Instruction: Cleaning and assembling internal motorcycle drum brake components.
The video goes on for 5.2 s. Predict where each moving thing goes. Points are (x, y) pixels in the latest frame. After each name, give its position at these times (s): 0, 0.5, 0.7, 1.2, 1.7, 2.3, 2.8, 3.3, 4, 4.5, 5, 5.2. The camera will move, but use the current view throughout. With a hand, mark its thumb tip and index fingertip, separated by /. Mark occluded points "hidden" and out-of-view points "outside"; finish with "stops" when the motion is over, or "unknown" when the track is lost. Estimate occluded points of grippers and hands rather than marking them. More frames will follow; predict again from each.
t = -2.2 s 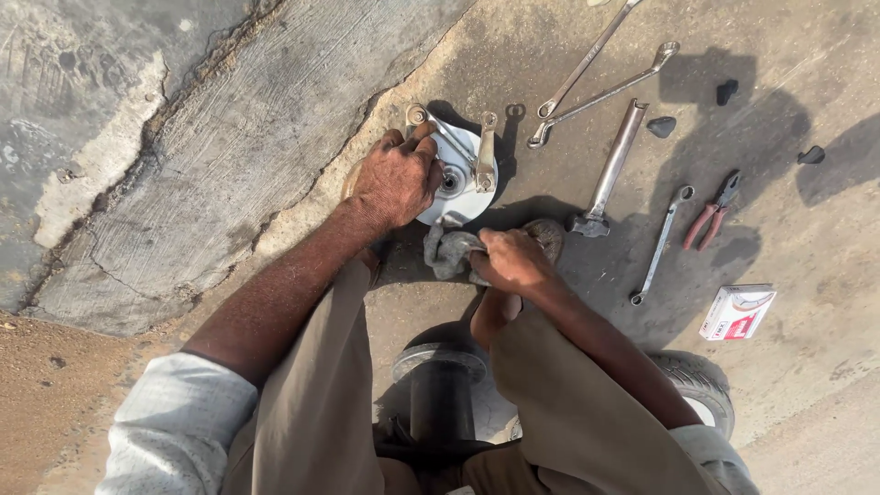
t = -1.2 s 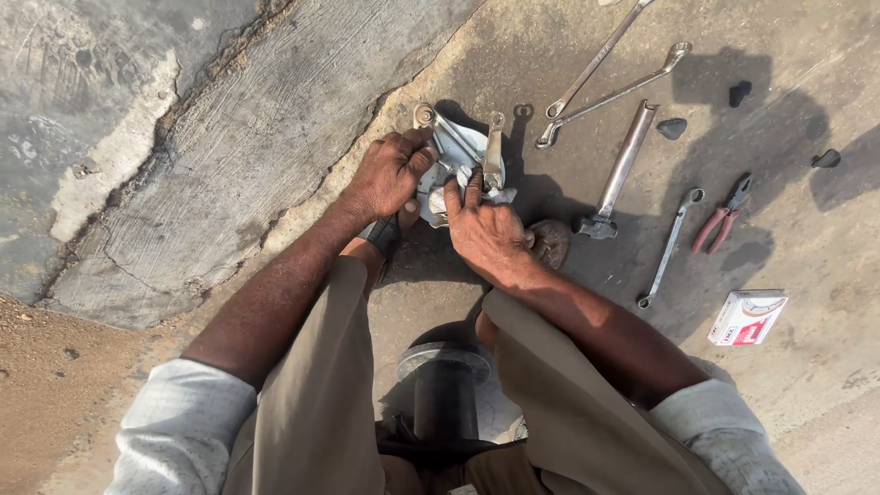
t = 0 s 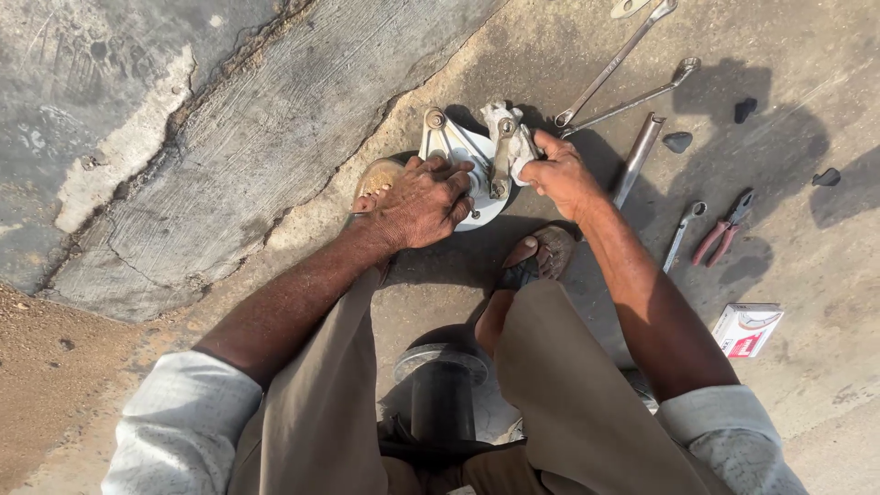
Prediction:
round silver drum brake plate with lever: (465, 175) (466, 183) (468, 183) (462, 172) (452, 175) (459, 189) (452, 192) (455, 194) stops
gray-white cleaning rag: (512, 140) (493, 146) (511, 156) (558, 205) (531, 235) stops
small open-ended spanner: hidden hidden hidden hidden hidden (530, 199) (518, 190) (506, 185) (606, 172) stops
flat cream-colored metal wrench: (630, 5) (630, 5) (630, 5) (630, 5) (630, 5) (630, 5) (630, 5) (630, 5) (619, 25) (530, 182) (511, 193) (502, 191)
long steel ring spanner: (615, 63) (615, 63) (615, 63) (615, 63) (615, 63) (615, 63) (615, 63) (615, 63) (600, 90) (616, 103) stops
left hand: (467, 204)/(464, 181) (462, 201)/(456, 186) (461, 200)/(454, 189) (468, 236)/(462, 222) (480, 245)/(481, 227) (467, 192)/(506, 144) (472, 192)/(504, 128) (473, 190)/(505, 128) (470, 200)/(506, 136) (478, 196)/(514, 130) stops
right hand: (527, 168)/(519, 146) (522, 176)/(515, 161) (534, 185)/(531, 172) (536, 250)/(569, 211) (548, 235)/(552, 237) (521, 207)/(522, 187) (513, 196)/(514, 179) (508, 195)/(505, 184) (614, 67)/outside (531, 181)/(529, 172) (517, 196)/(527, 195) (510, 194)/(518, 193)

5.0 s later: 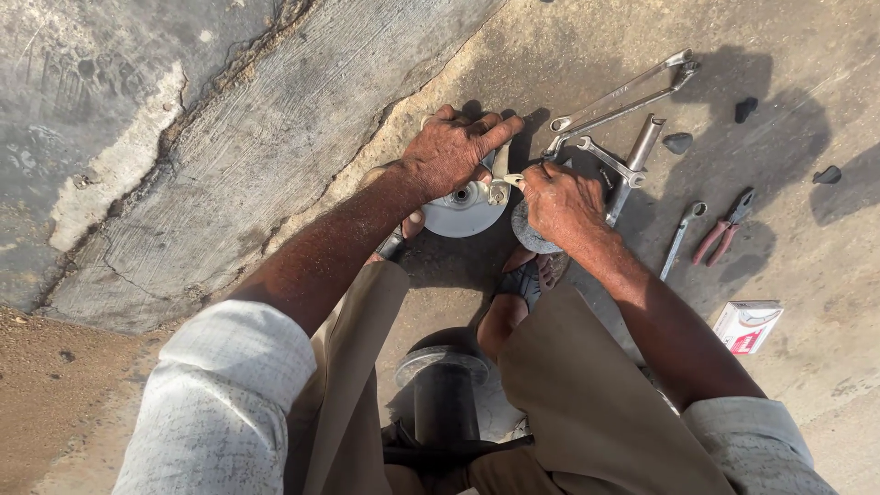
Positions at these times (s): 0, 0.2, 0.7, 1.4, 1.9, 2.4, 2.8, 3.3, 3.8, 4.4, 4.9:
flat cream-colored metal wrench: (517, 180) (508, 178) (512, 174) (500, 176) (506, 180) (511, 175) (504, 191) (491, 177) (486, 174) (495, 173) (496, 174)
left hand: (484, 182)/(517, 118) (483, 181)/(517, 119) (484, 175)/(518, 114) (477, 187)/(515, 113) (485, 197)/(523, 113) (482, 194)/(520, 107) (477, 198)/(522, 107) stops
right hand: (521, 184)/(531, 183) (513, 183)/(521, 182) (514, 181)/(522, 180) (518, 179)/(527, 176) (519, 176)/(525, 170) (518, 176)/(526, 171) (512, 182)/(520, 177) (504, 175)/(515, 168) (503, 168)/(509, 164) (509, 172)/(511, 161) (504, 176)/(507, 168)

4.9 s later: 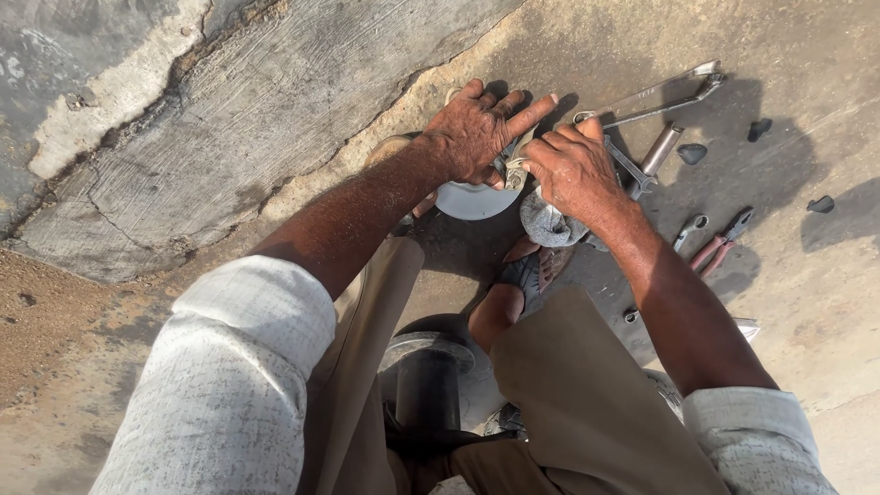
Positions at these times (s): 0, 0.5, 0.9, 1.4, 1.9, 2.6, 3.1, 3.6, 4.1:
round silver drum brake plate with lever: (477, 173) (476, 168) (476, 167) (476, 175) (474, 170) (481, 167) (479, 165) (486, 162) (500, 166)
flat cream-colored metal wrench: (521, 164) (515, 171) (514, 164) (513, 176) (516, 164) (512, 174) (531, 169) (547, 146) (571, 180)
left hand: (489, 189)/(548, 95) (487, 188)/(550, 97) (482, 184)/(552, 99) (484, 186)/(553, 101) (480, 183)/(552, 99) (481, 172)/(509, 104) (479, 179)/(504, 110) (485, 169)/(502, 97) (484, 145)/(477, 121)
right hand: (521, 168)/(526, 160) (522, 171)/(518, 159) (525, 164)/(522, 153) (520, 174)/(517, 169) (533, 165)/(524, 158) (521, 172)/(517, 172) (538, 179)/(536, 167) (542, 160)/(547, 155) (566, 196)/(565, 185)

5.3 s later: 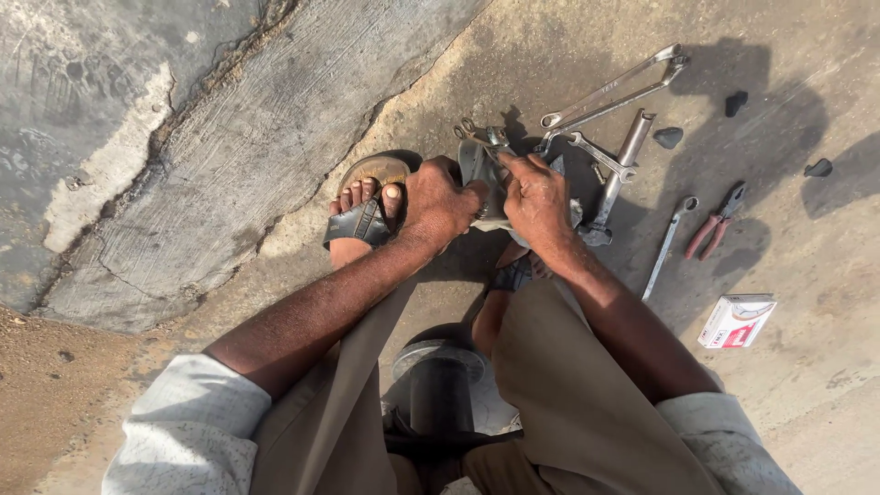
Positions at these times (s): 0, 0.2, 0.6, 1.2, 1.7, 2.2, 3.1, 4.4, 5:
round silver drum brake plate with lever: (481, 183) (480, 180) (476, 178) (476, 189) (478, 194) (476, 188) (480, 187) (462, 178) (459, 201)
flat cream-colored metal wrench: (502, 158) (502, 163) (494, 156) (482, 167) (499, 168) (489, 159) (497, 157) (531, 187) hidden
left hand: (482, 194)/(467, 195) (481, 193)/(462, 193) (469, 194)/(453, 182) (464, 201)/(451, 200) (463, 200)/(453, 197) (467, 196)/(454, 189) (462, 185)/(453, 184) (442, 156)/(430, 166) (459, 182)/(441, 159)
right hand: (519, 190)/(504, 165) (517, 189)/(503, 164) (508, 191)/(501, 172) (496, 185)/(486, 166) (509, 180)/(506, 168) (499, 175)/(496, 158) (509, 166)/(508, 157) (523, 188)/(525, 184) (486, 185)/(488, 178)

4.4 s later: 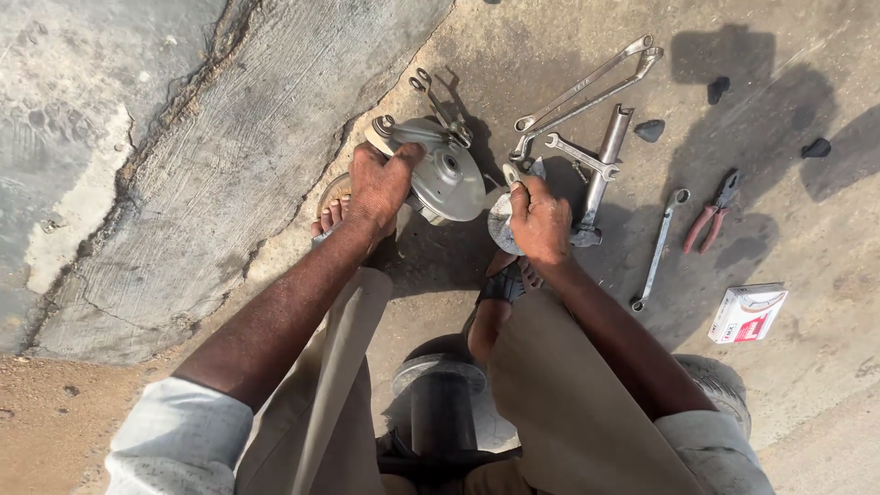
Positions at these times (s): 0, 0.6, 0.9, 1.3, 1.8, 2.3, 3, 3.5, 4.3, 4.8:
round silver drum brake plate with lever: (440, 172) (440, 195) (440, 195) (443, 206) (443, 205) (445, 215) (440, 230) (442, 238) (445, 246) (445, 253)
flat cream-colored metal wrench: (513, 176) hidden hidden hidden hidden (515, 161) (486, 210) (487, 221) (483, 230) (478, 243)
left hand: (417, 152)/(408, 163) (437, 176)/(418, 155) (436, 173)/(418, 153) (443, 186)/(422, 151) (443, 186)/(415, 156) (440, 216)/(430, 168) (421, 272)/(444, 204) (418, 280)/(447, 215) (419, 277)/(449, 224) (413, 283)/(450, 236)
right hand: (504, 178)/(507, 173) (467, 177)/(468, 170) (474, 174)/(473, 165) (469, 185)/(472, 173) (469, 185)/(469, 176) (519, 171)/(515, 168) (501, 207)/(488, 198) (518, 224)/(493, 212) (512, 240)/(494, 221) (508, 239)/(492, 229)

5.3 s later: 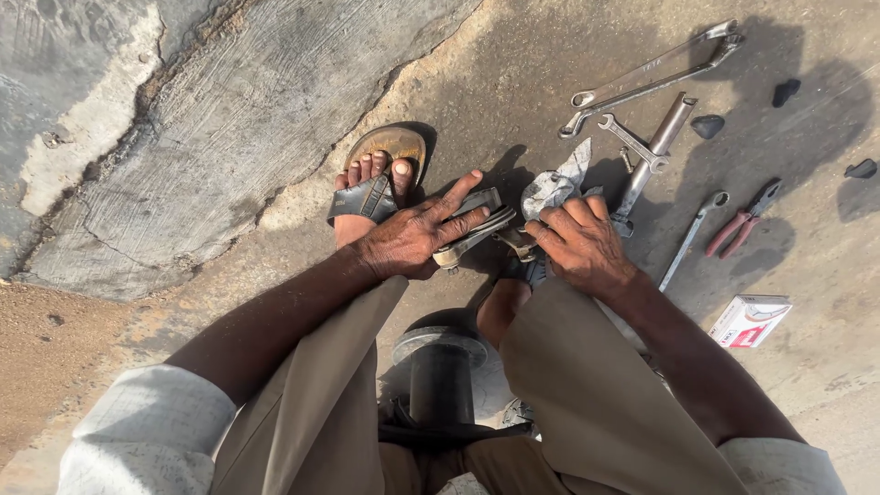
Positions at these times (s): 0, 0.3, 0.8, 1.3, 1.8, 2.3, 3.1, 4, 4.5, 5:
round silver drum brake plate with lever: (474, 228) (474, 230) (468, 232) (471, 231) (497, 205) (489, 199) (496, 192) (471, 182) (472, 190) (469, 190)
gray-white cleaning rag: (555, 187) (555, 187) (555, 187) (555, 187) (555, 187) (567, 193) (519, 176) (501, 149) (555, 179) (499, 158)
flat cream-colored metal wrench: (525, 228) (520, 231) (524, 227) (509, 234) (555, 221) (637, 134) stops
left hand: (433, 259)/(487, 212) (431, 258)/(487, 212) (425, 263)/(484, 217) (436, 246)/(489, 215) (463, 234)/(513, 186) (487, 200)/(509, 150) (487, 212)/(499, 156) (473, 163)/(472, 145) (464, 165)/(459, 150) (460, 184)/(460, 152)
right hand: (550, 243)/(532, 224) (547, 238)/(527, 221) (541, 230)/(531, 222) (533, 238)/(514, 231) (562, 229)/(550, 216) (560, 209)/(568, 192) (522, 202)/(527, 186) (490, 200)/(492, 176) (562, 198)/(569, 174) (489, 202)/(491, 171)

